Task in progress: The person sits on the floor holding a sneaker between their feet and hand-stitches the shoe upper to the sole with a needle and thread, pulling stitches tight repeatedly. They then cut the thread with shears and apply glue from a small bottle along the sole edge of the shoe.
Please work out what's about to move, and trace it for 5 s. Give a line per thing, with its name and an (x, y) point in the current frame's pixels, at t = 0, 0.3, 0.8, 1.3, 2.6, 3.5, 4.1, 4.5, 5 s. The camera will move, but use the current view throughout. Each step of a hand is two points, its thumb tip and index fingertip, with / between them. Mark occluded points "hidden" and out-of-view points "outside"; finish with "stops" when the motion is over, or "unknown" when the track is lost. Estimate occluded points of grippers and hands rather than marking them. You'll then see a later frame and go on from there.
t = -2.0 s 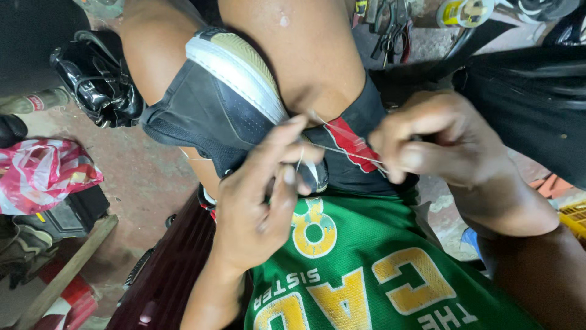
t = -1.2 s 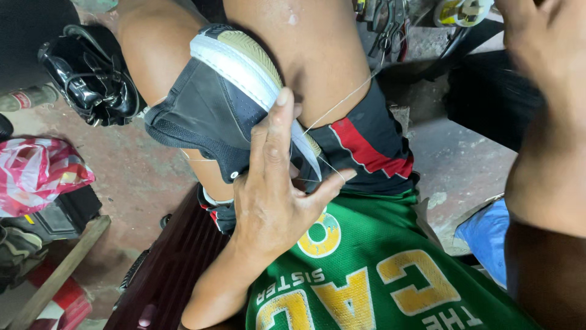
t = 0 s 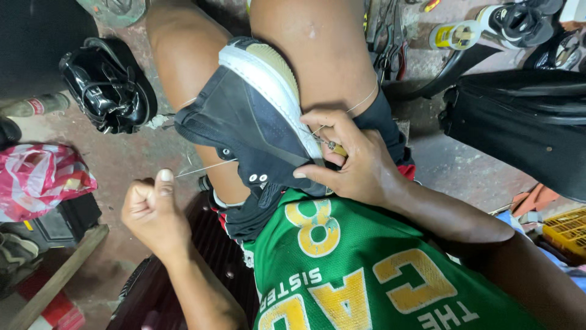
black sneaker with white sole: (256, 119) (258, 117) (258, 119) (252, 117) (250, 128) (265, 114) (296, 90) (295, 94) (265, 125)
stitching awl: (334, 147) (340, 148) (338, 137) hidden (307, 149) (337, 112) (351, 95) (349, 94) hidden
white stitching thread: (211, 167) (341, 116) (371, 101) (331, 88) (341, 68) (341, 68) (223, 186) (215, 160) (324, 44)
left hand: (170, 165)/(162, 197) (265, 173)/(258, 160) (258, 168)/(253, 165) (274, 167)/(269, 156) (266, 171)/(265, 154) (288, 152)/(284, 140) (195, 178)/(203, 172) (272, 148)/(265, 121) (233, 160)/(244, 165)
right hand: (301, 172)/(309, 112) (330, 183)/(329, 108) (335, 150)/(345, 139) (288, 143)/(305, 150) (333, 157)/(311, 141) (327, 149)/(318, 138) (331, 99)/(330, 100) (331, 99)/(330, 96) (317, 140)/(311, 136)

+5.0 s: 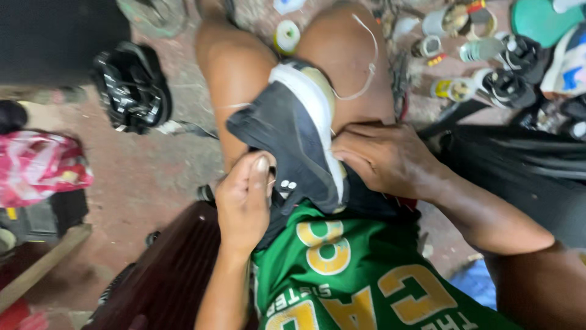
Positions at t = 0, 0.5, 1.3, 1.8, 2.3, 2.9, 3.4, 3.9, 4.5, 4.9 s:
black sneaker with white sole: (293, 138) (292, 132) (288, 132) (291, 131) (289, 131) (293, 122) (301, 126) (303, 122) stops
stitching awl: hidden hidden hidden hidden (378, 141) (360, 155) (346, 167) (375, 92) (364, 162) (373, 177)
white stitching thread: (368, 73) (364, 74) (363, 82) (360, 84) (351, 143) (378, 89) (356, 159) (336, 151) (375, 134) (369, 182)
left hand: (261, 165)/(269, 171) (265, 189)/(260, 185) (296, 176)/(294, 162) (298, 178)/(298, 169) (271, 164)/(271, 157) (338, 172)/(340, 160) (311, 179)/(306, 155) (298, 175)/(302, 151) (309, 168)/(314, 140) (363, 193)/(349, 129)
right hand: (341, 156)/(336, 152) (337, 156)/(338, 151) (342, 157)/(335, 152) (333, 160)/(343, 156) (367, 147)/(399, 149) (360, 183)/(376, 169) (357, 159)/(356, 151) (382, 98)/(386, 80) (365, 175)/(363, 140) (366, 185)/(366, 174)

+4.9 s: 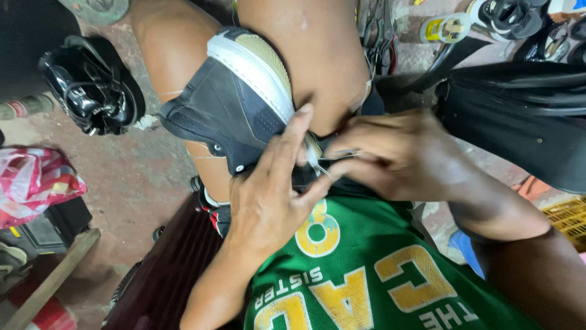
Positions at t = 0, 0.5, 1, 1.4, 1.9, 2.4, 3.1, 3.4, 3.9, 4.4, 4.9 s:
black sneaker with white sole: (243, 105) (236, 106) (243, 103) (249, 115) (246, 109) (248, 110) (241, 105) (235, 108) (247, 120) (251, 108) (241, 119)
stitching awl: (341, 156) (351, 156) (362, 156) (371, 156) (325, 143) hidden hidden hidden hidden hidden (307, 147)
white stitching thread: (325, 168) (339, 103) (335, 114) (335, 117) (202, 166) (317, 126) (326, 67) (313, 56) (311, 50) (349, 90) (348, 84)
left hand: (333, 174)/(299, 107) (346, 188)/(277, 108) (313, 181)/(276, 129) (248, 167)/(241, 167) (143, 174)/(138, 193) (258, 162)/(252, 153) (259, 169)/(255, 156) (262, 163)/(255, 161) (256, 170)/(244, 170) (285, 159)/(281, 154) (260, 166)/(259, 150)
right hand: (333, 166)/(333, 153) (492, 25)/(502, 14) (347, 154)/(334, 134) (353, 168)/(352, 116) (292, 170)/(300, 104) (315, 170)/(315, 103) (290, 142)/(302, 148) (268, 149)/(284, 149) (311, 109)/(315, 128) (417, 100)/(392, 87) (332, 157)/(311, 141)

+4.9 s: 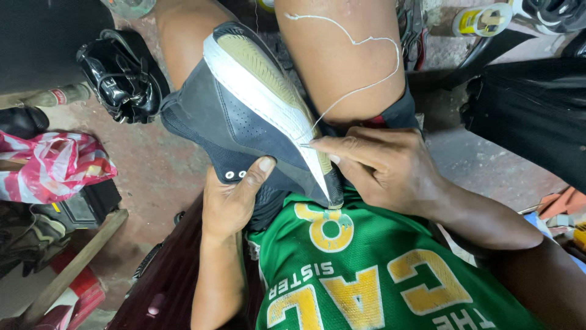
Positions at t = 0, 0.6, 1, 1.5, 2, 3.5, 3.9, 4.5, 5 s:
black sneaker with white sole: (252, 115) (255, 114) (250, 107) (254, 112) (304, 103) (258, 107) stops
stitching awl: (313, 146) (313, 140) (330, 133) (351, 124) (373, 114) hidden hidden hidden (329, 126)
white stitching thread: (375, 82) (375, 82) (375, 82) (375, 82) (252, 133) (368, 47) (374, 79) (378, 75) (364, 81)
left hand: (268, 162)/(268, 146) (273, 159)/(276, 152) (274, 152)/(278, 152) (253, 172)/(254, 161) (191, 182)/(167, 150) (265, 167)/(264, 151) (269, 166)/(262, 139) (273, 169)/(260, 137) (269, 160)/(265, 140)
right hand: (339, 157)/(317, 140) (345, 165)/(317, 138) (326, 150)/(311, 138) (313, 139)/(314, 131) (357, 122)/(347, 117) (329, 130)/(316, 126) (333, 135)/(313, 128) (322, 142)/(316, 135) (325, 134)/(359, 119)

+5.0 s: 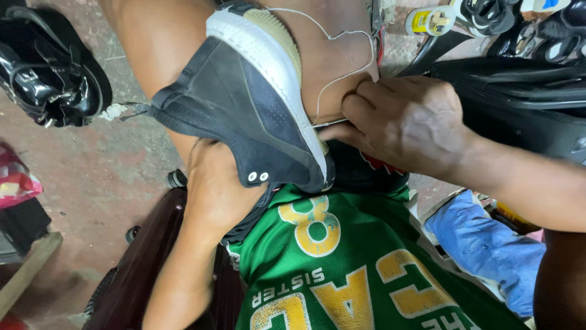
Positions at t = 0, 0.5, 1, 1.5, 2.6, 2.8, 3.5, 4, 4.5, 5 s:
black sneaker with white sole: (249, 103) (251, 97) (258, 94) (256, 96) (261, 96) (257, 97) (264, 92) (258, 103) (251, 101) (250, 102)
stitching awl: (334, 122) (347, 133) hidden hidden hidden hidden hidden (421, 137) (343, 139) (367, 126)
white stitching thread: (348, 75) (339, 82) (324, 118) (329, 131) (317, 165) (333, 118) (362, 91) (364, 133) (188, 170) (351, 90)
left hand: (266, 161)/(261, 139) (321, 170)/(317, 158) (321, 160)/(321, 149) (337, 164)/(325, 103) (355, 168)/(324, 112) (365, 181)/(316, 107) (377, 174)/(314, 91) (244, 166)/(234, 149) (142, 177)/(139, 216) (267, 163)/(257, 150)
right hand: (331, 130)/(366, 113) (354, 139)/(372, 129) (338, 151)/(340, 110) (341, 171)/(357, 158) (331, 163)/(339, 148) (369, 101)/(374, 99) (416, 116)/(409, 91) (426, 147)/(407, 99) (299, 169)/(320, 95) (352, 184)/(351, 98)

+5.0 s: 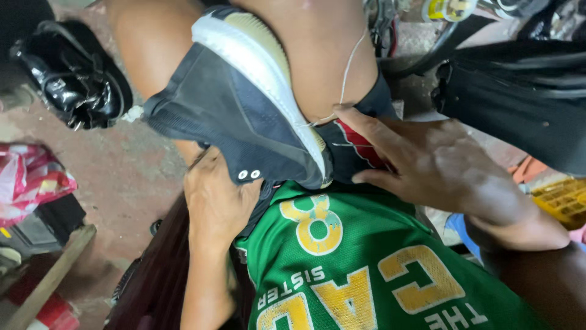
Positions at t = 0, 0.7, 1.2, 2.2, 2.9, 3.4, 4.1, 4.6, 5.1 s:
black sneaker with white sole: (243, 103) (241, 103) (238, 106) (256, 105) outside outside outside outside outside
stitching awl: (355, 124) (396, 100) (352, 106) (442, 93) hidden hidden hidden hidden hidden
white stitching thread: (343, 87) (334, 114) (315, 127) (360, 97) (335, 46) outside outside (125, 69) (130, 86)
left hand: (262, 162)/(252, 149) (241, 159)/(241, 151) (267, 172)/(245, 150) (288, 157)/(278, 152) (163, 15)/outside outside outside outside outside
right hand: (344, 183)/(338, 96) (361, 105)/(370, 114) (327, 115)/(346, 128) (450, 42)/(434, 66) (435, 10)/(419, 23) outside (370, 8)/(387, 1) (371, 45)/(379, 48) (381, 44)/(379, 51)

